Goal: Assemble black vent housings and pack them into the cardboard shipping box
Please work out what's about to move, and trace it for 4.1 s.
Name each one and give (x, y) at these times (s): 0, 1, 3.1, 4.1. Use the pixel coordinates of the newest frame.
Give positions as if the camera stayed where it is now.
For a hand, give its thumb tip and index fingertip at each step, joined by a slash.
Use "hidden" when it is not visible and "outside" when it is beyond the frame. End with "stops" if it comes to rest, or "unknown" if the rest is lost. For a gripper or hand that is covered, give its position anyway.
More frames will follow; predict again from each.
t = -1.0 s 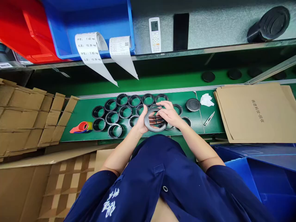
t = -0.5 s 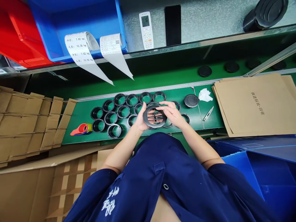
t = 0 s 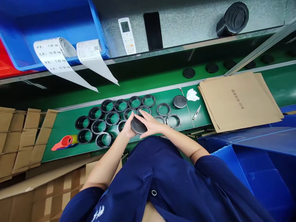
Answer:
black round louvered vent housing: (138, 125) (162, 98) outside outside
black round louvered vent housing: (179, 102) (179, 102) (104, 173) outside
left hand: (133, 113)/(143, 117) (130, 124)/(134, 124) outside outside
right hand: (139, 140)/(134, 117) (157, 97)/(162, 90) (118, 168)/(92, 164) outside

